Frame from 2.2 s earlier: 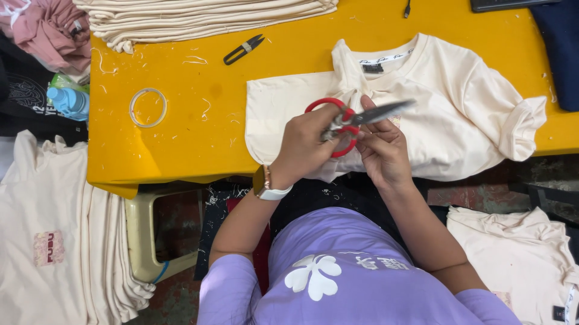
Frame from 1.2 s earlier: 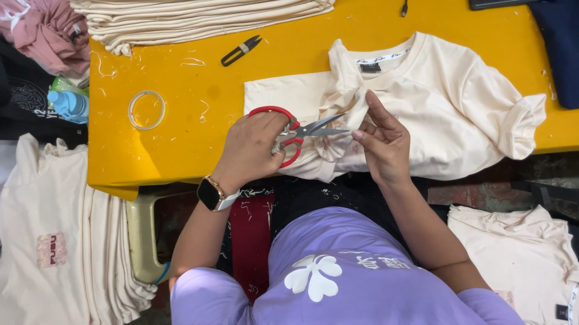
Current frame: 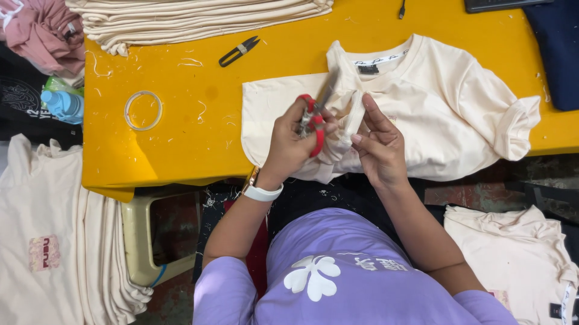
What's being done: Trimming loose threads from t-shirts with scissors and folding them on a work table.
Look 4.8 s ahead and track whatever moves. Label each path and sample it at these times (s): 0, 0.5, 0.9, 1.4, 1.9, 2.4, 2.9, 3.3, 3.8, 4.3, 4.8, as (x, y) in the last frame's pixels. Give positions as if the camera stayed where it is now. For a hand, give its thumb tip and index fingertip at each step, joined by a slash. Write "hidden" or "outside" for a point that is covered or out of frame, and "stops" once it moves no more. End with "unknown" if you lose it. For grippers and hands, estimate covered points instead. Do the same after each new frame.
red-handled scissors: (317, 112) (286, 101) (201, 123) (206, 123) stops
cream FUBU t-shirt: (409, 112) (409, 109) (408, 108) (407, 111) (386, 122) (390, 121) (404, 161) (366, 213) (385, 54) (377, 51) (376, 53)
left hand: (336, 128)/(331, 111) (290, 132)/(273, 106) (227, 137)/(227, 135) (337, 142)/(334, 130) (266, 117)/(261, 126) (268, 120)/(245, 100) (172, 203)/(145, 197) (118, 144)/(49, 144) (294, 133)/(298, 120) (301, 135)/(297, 121) (320, 131)/(315, 104)
right hand: (354, 139)/(367, 99) (359, 135)/(372, 95) (374, 117)/(381, 81) (389, 114)/(393, 87) (504, 163)/(512, 171) (535, 155)/(535, 162) outside unknown

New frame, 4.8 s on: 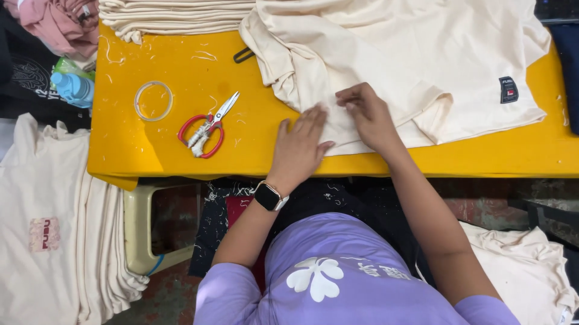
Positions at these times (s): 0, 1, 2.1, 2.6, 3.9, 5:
black thread snips: (244, 55) (244, 55) (321, 98) (318, 76) (309, 96) (315, 104)
left hand: (330, 141)/(327, 114) (270, 91)/(276, 89) (320, 107)/(320, 91) (322, 86)/(318, 81) (311, 100)/(304, 101) (315, 106)/(313, 100)
right hand: (353, 107)/(345, 99) (331, 117)/(332, 119) (348, 98)/(346, 99) (357, 74)/(344, 87) (328, 88)/(330, 89) (326, 96)/(324, 86)

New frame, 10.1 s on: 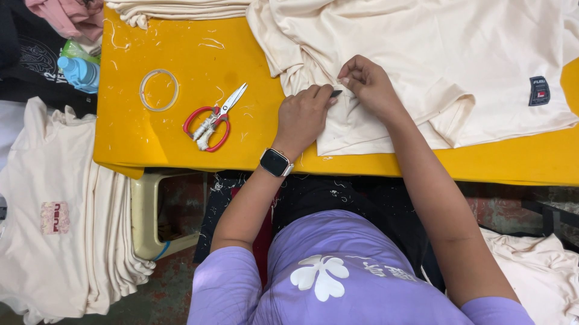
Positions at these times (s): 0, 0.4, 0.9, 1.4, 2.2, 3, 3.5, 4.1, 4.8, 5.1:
right hand: (343, 79)/(343, 78) (343, 80)/(342, 77) (343, 79)/(343, 77) (343, 79)/(343, 77) (344, 79)/(344, 76) (344, 78)/(344, 77) (344, 79)/(344, 77) (344, 79)/(345, 77) (341, 95)/(346, 81) (348, 88)/(351, 80)

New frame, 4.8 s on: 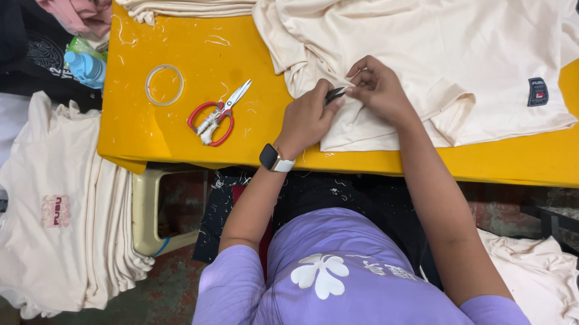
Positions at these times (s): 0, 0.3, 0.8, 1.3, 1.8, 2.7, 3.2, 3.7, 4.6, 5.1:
black thread snips: (333, 94) (337, 97) (347, 96) (346, 96) (349, 97) (339, 95) (348, 102) stops
left hand: (339, 100)/(326, 97) (342, 102)/(333, 96) (348, 100)/(340, 97) (347, 100)/(338, 97) (348, 101)/(341, 98) (344, 99)/(337, 96) (348, 106)/(343, 102) (350, 104)/(344, 101) stops
right hand: (345, 91)/(350, 78) (352, 85)/(355, 77) (353, 82)/(356, 77) (353, 81)/(358, 78) (352, 81)/(358, 79) (355, 99)/(356, 82) (365, 95)/(364, 79) (364, 93)/(364, 80) (360, 92)/(367, 84) (360, 92)/(367, 84)

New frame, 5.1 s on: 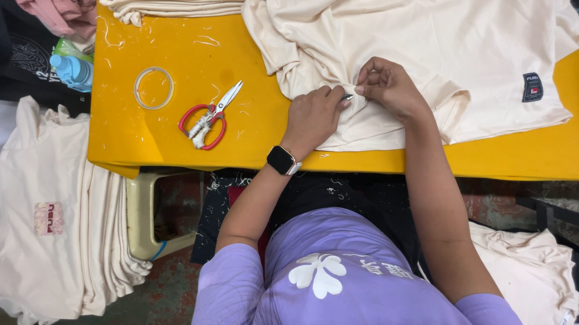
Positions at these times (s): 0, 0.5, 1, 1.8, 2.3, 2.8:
black thread snips: (345, 97) (344, 97) (346, 97) (234, 105) stops
cream FUBU t-shirt: (412, 64) (411, 64) (411, 64) (409, 68) (419, 75) (401, 88)
left hand: (348, 101)/(337, 100) (347, 101)/(337, 98) (348, 101)/(337, 99) (314, 124)/(300, 99) (276, 141)/(282, 135) (223, 139)/(211, 137)
right hand: (355, 90)/(362, 83) (355, 90)/(362, 82) (354, 88)/(362, 81) (379, 121)/(382, 119) (556, 135)/(547, 127) (547, 132)/(561, 135)

